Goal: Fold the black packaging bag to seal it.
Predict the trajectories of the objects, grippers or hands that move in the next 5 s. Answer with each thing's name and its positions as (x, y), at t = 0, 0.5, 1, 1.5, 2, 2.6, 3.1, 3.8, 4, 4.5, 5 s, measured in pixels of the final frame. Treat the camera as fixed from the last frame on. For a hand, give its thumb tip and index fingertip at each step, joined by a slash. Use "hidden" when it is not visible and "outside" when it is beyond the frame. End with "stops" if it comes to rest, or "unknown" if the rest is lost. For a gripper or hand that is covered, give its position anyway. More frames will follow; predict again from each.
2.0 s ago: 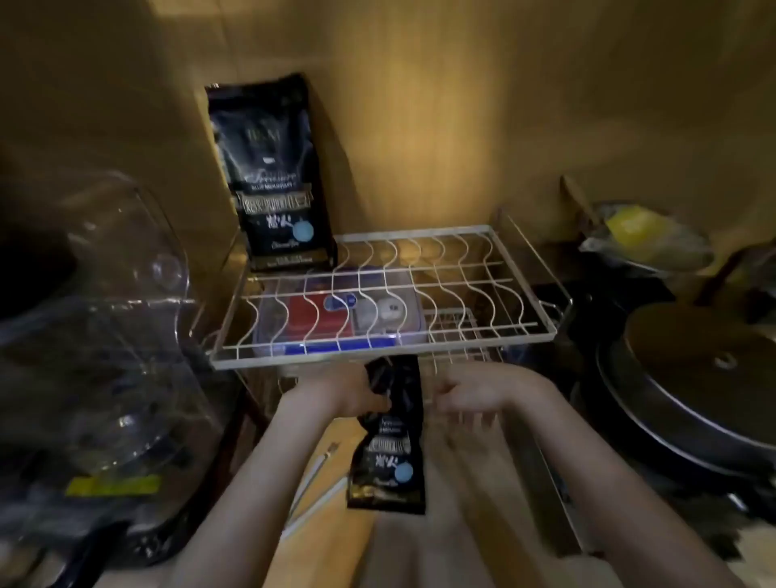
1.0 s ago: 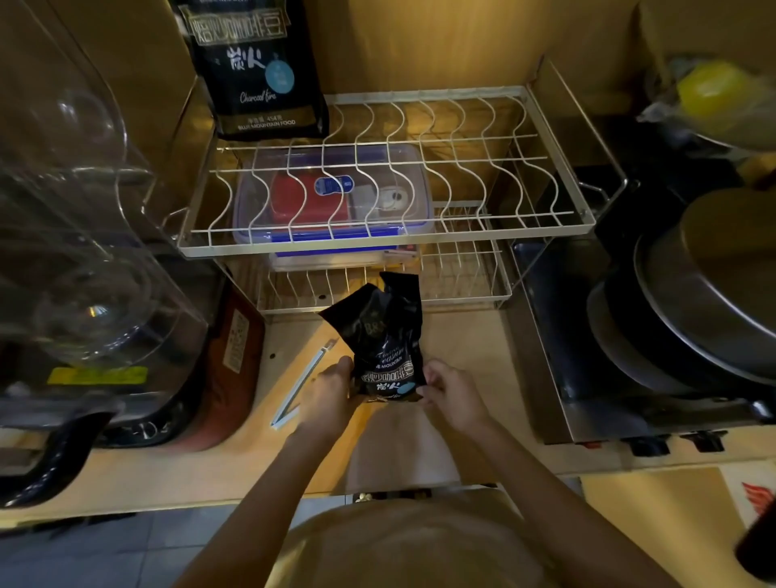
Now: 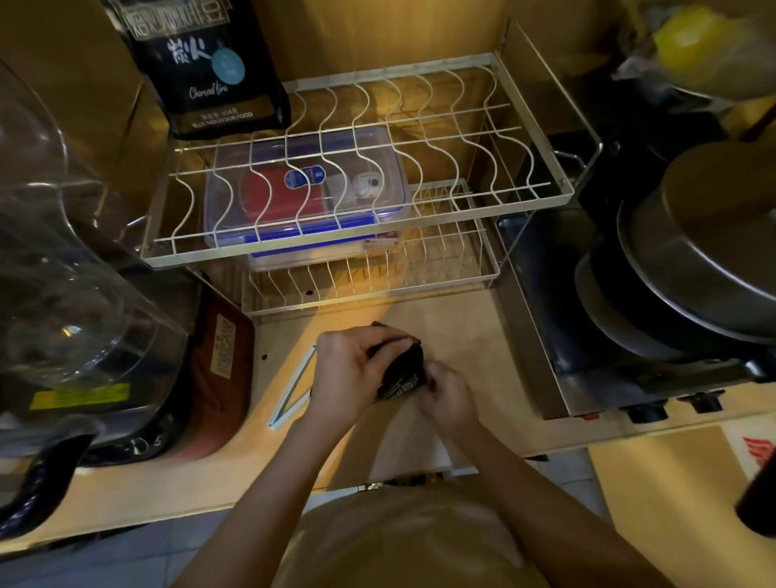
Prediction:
black coffee packaging bag: (398, 370) (398, 369) (407, 378) (391, 348) (384, 344) (390, 330) (409, 349) (416, 356) (415, 353) (404, 348) (402, 359)
left hand: (402, 337)/(407, 329) (398, 351)/(411, 337) (413, 346)/(419, 339) (397, 285)/(394, 256) (373, 412)/(353, 408) (368, 404)/(356, 408) (367, 401)/(357, 404) (373, 392)/(375, 386) (374, 390)/(375, 384) (380, 393)/(366, 395) (390, 353)/(387, 325)
right hand: (423, 394)/(417, 389) (429, 359)/(412, 350) (428, 361)/(419, 362) (438, 394)/(435, 385) (432, 390)/(429, 385) (385, 369)/(367, 368) (381, 333)/(381, 335) (391, 334)/(394, 329) (392, 327)/(382, 312) (388, 306)/(386, 305) (382, 317)/(380, 314)

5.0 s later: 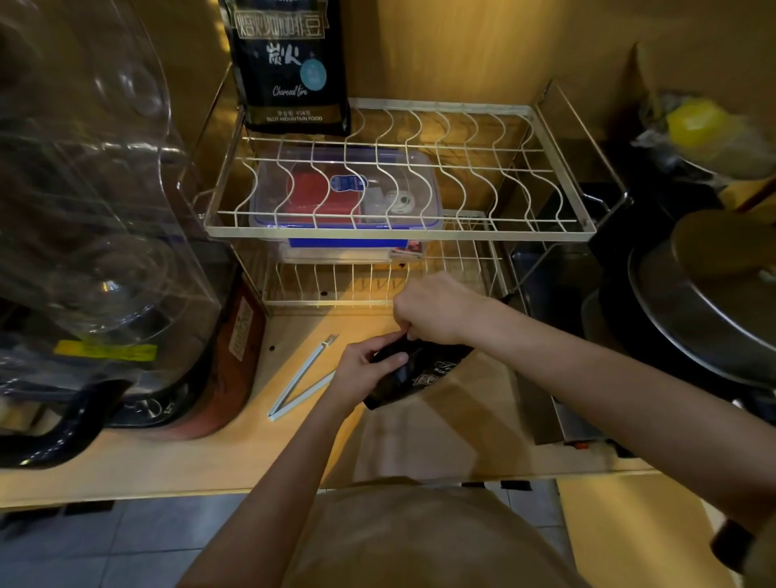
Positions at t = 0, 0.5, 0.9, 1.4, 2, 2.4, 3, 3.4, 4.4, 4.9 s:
black coffee packaging bag: (418, 363) (421, 360) (414, 353) (411, 355) (405, 345) (407, 356) (406, 359) (406, 351) (394, 349) (392, 365)
left hand: (406, 356)/(405, 331) (396, 353)/(404, 344) (410, 371)/(402, 335) (395, 344)/(401, 342) (385, 327)/(392, 322) (406, 360)/(404, 339) (400, 343)/(400, 334) (386, 337)/(389, 323) (367, 323)/(374, 311) (374, 338)/(375, 331)
right hand: (408, 319)/(405, 316) (405, 329)/(409, 320) (412, 317)/(399, 314) (410, 322)/(393, 287) (414, 360)/(421, 332) (421, 372)/(416, 339) (422, 351)/(416, 343) (431, 352)/(425, 343) (431, 319)/(428, 311) (421, 339)/(418, 331)

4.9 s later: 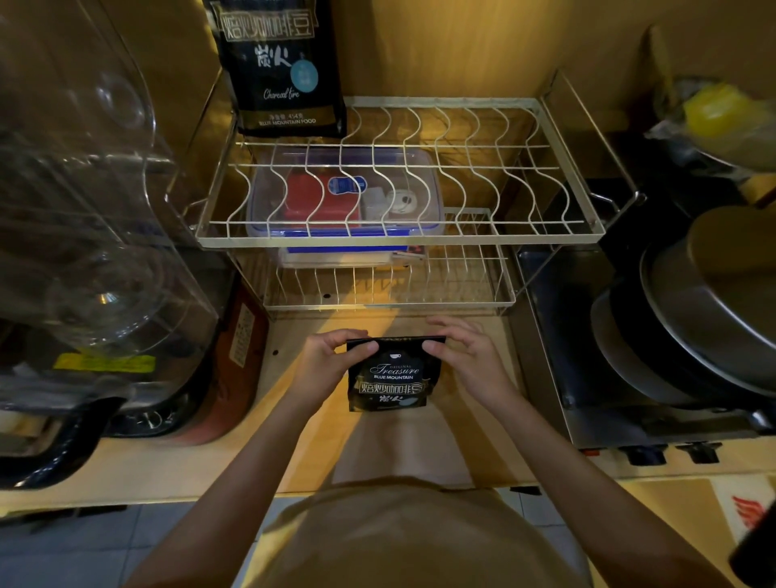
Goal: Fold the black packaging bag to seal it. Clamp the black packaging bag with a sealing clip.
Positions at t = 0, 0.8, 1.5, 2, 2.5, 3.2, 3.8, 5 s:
light blue sealing clip: hidden (308, 385) (366, 347) (396, 354) (401, 349) (430, 341) (434, 342) (398, 337)
left hand: (375, 345)/(375, 337) (292, 423)/(290, 407) (338, 361)/(343, 343) (365, 359)/(352, 326) (369, 359)/(368, 329) (415, 353)/(416, 332) (413, 346)/(414, 330) (364, 415)/(362, 365)
right hand: (423, 345)/(420, 337) (425, 337)/(417, 334) (426, 342)/(421, 339) (424, 343)/(422, 334) (426, 359)/(425, 321) (428, 353)/(428, 332) (442, 343)/(445, 335) (420, 400)/(420, 356)

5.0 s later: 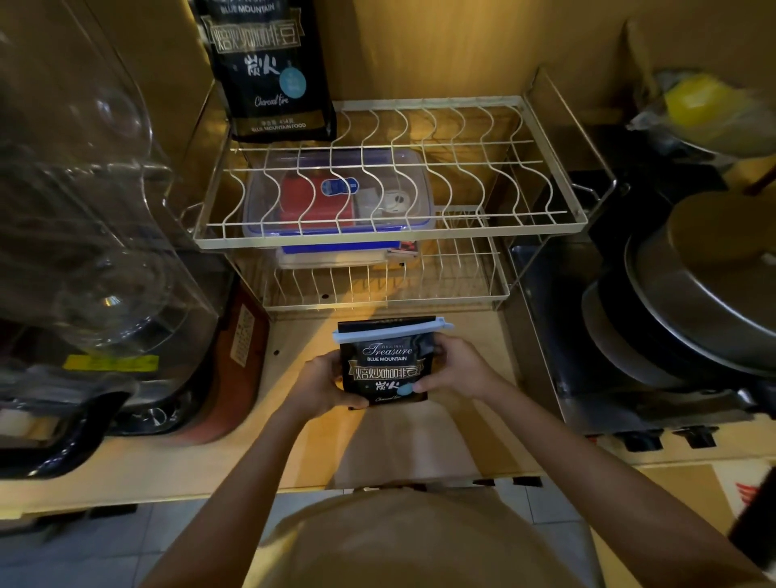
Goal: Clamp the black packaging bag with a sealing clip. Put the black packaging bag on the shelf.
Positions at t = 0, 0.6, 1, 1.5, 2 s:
black coffee packaging bag: (387, 363) (391, 192) outside (381, 18) (385, 37)
light blue sealing clip: (390, 330) (410, 93) outside outside outside
left hand: (362, 409)/(359, 361) (340, 276)/(349, 205) (349, 38)/outside (354, 69)/(338, 11) (380, 92)/(356, 19)
right hand: (416, 393)/(416, 351) (447, 245)/(434, 186) outside (413, 50)/(426, 11) (406, 61)/(408, 45)

